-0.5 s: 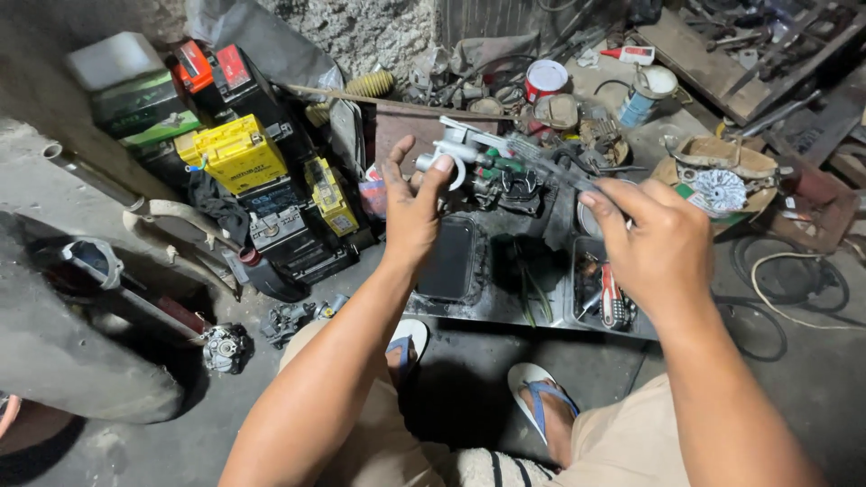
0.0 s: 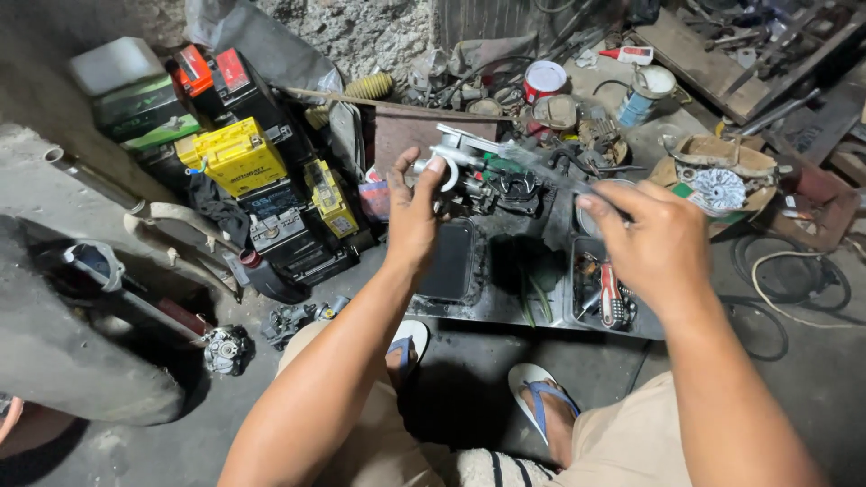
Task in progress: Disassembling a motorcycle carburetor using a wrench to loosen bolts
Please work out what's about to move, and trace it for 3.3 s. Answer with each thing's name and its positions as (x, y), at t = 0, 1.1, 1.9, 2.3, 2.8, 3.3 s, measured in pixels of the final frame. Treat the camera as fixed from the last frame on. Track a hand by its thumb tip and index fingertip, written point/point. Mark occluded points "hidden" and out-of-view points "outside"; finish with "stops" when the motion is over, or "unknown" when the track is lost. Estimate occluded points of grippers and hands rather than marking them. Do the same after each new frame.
silver motorcycle carburetor: (452, 154) (422, 174) (410, 180) (434, 173) (440, 175) (445, 181)
metal-handled cleaning brush: (552, 173) (504, 252) (491, 223) (517, 206) (506, 214) (507, 203)
left hand: (435, 163)/(420, 153) (368, 135)/(432, 165) (365, 146)/(416, 160) (393, 164)/(405, 168) (414, 165)/(418, 161) (423, 172)/(436, 174)
right hand: (586, 200)/(593, 186) (520, 268)/(518, 256) (523, 246)/(518, 236) (533, 215)/(538, 214) (523, 226)/(526, 224) (524, 224)/(528, 216)

